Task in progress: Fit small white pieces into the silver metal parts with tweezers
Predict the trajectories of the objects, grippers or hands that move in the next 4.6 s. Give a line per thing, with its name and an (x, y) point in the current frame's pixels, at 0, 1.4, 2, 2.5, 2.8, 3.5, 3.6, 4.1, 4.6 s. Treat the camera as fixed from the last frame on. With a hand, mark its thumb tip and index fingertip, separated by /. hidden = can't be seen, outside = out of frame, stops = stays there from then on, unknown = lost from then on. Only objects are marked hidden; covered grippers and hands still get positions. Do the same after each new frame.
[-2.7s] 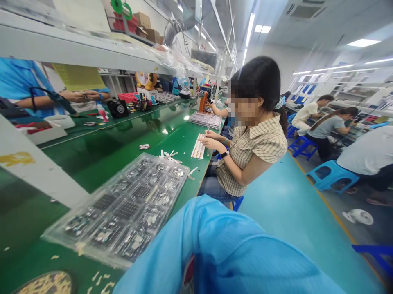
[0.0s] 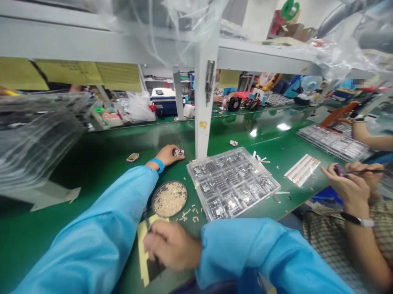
black tweezers: (149, 231) (155, 231) (154, 230) (152, 235) (155, 229) (156, 231) (155, 231) (157, 229) (154, 227)
right hand: (141, 241)/(149, 249) (137, 255)/(144, 247) (137, 251)/(144, 243) (134, 259)/(140, 252) (140, 243)/(144, 238) (139, 245)/(140, 241) (139, 245)/(140, 241) (139, 246)/(141, 241) (136, 244)/(144, 238)

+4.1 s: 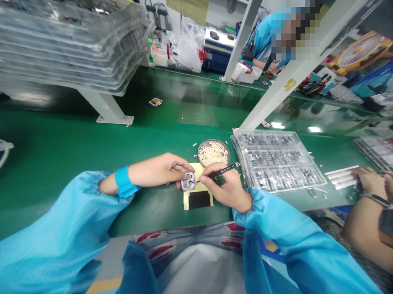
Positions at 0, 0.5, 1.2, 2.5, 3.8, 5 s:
black tweezers: (219, 171) (216, 169) (271, 139) (211, 156) (205, 167) (220, 157)
small silver metal casing: (188, 181) (186, 177) (196, 168) (187, 159) (191, 171) (197, 160)
left hand: (192, 177)/(197, 175) (191, 172)/(195, 170) (204, 167)/(202, 161) (198, 153)/(195, 154) (202, 157)/(198, 168) (193, 153)/(200, 149)
right hand: (202, 179)/(203, 176) (201, 176)/(204, 175) (261, 142)/(255, 143) (214, 157)/(211, 153) (208, 171)/(193, 164) (206, 165)/(204, 169)

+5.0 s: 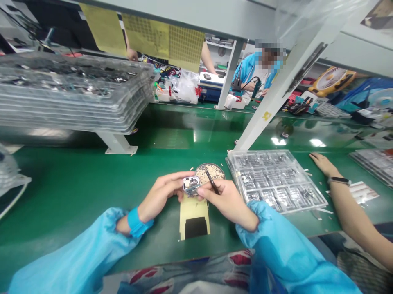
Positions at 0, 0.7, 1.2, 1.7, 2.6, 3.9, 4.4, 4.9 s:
black tweezers: (212, 182) (217, 180) (216, 178) (215, 176) (213, 178) (211, 174) (212, 180) (207, 185)
small silver metal casing: (191, 185) (227, 183) (221, 182) (216, 181) (209, 187) (212, 190) (203, 188) (200, 188)

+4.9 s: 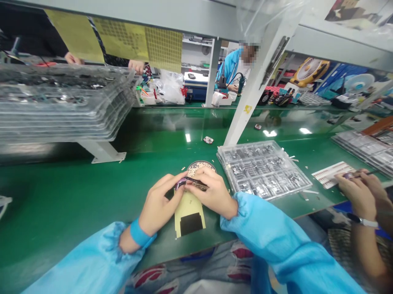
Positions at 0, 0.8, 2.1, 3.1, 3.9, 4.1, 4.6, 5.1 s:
black tweezers: (196, 182) (209, 172) (215, 195) (222, 195) stops
small silver metal casing: (181, 183) (174, 172) (144, 151) stops
small silver metal casing: (208, 140) (208, 140) (187, 184) (194, 199) stops
left hand: (184, 186)/(189, 172) (174, 172)/(174, 165) (195, 191)/(192, 175) (197, 197)/(200, 190) stops
right hand: (188, 186)/(188, 183) (206, 176)/(204, 174) (208, 198)/(210, 197) (210, 197)/(210, 195) (206, 199)/(206, 196) (208, 201)/(209, 196) (206, 205)/(207, 199) (209, 200)/(209, 198)

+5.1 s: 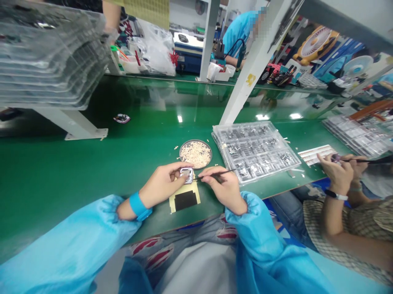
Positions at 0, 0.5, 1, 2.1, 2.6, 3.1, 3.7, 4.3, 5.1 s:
black tweezers: (216, 174) (244, 147) (236, 145) (205, 167) (206, 167) (205, 165) (202, 166) (203, 164) (199, 167)
small silver metal casing: (187, 175) (178, 173) (180, 175) (190, 171) (190, 172) (189, 171) (189, 171) (189, 172) (185, 171)
left hand: (189, 176)/(193, 166) (191, 174)/(188, 165) (185, 164)/(188, 168) (191, 180)/(192, 161) (191, 181)/(191, 161) (191, 177)/(192, 162) (192, 177)/(194, 164) (193, 177)/(194, 169) (188, 174)/(190, 171)
right hand: (203, 177)/(204, 176) (237, 151)/(236, 153) (233, 151)/(237, 148) (194, 175)/(199, 184) (194, 176)/(198, 183) (194, 173)/(199, 182) (186, 174)/(192, 172) (186, 175)/(192, 174) (195, 170)/(195, 169)

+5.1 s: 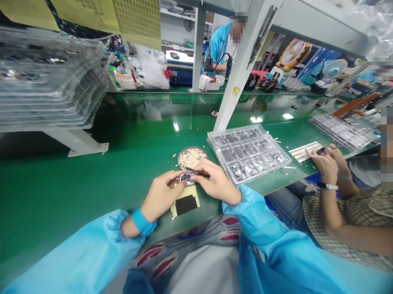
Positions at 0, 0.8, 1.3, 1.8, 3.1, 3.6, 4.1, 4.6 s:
black tweezers: (196, 171) (214, 173) (218, 181) (214, 181) (204, 181) (211, 181) (210, 182) (216, 181)
small silver metal casing: (185, 177) (179, 170) (142, 128) stops
small silver metal casing: (214, 114) (214, 114) hidden hidden (181, 185) (182, 185) (183, 186) (185, 182)
left hand: (187, 180)/(189, 176) (179, 164)/(183, 162) (189, 118)/(186, 115) unknown
right hand: (193, 174)/(193, 174) (209, 175)/(204, 182) (213, 185)/(209, 188) (209, 187)/(206, 184) (198, 186)/(196, 185) (200, 184)/(200, 181) (198, 186)/(196, 183) (202, 186)/(201, 181)

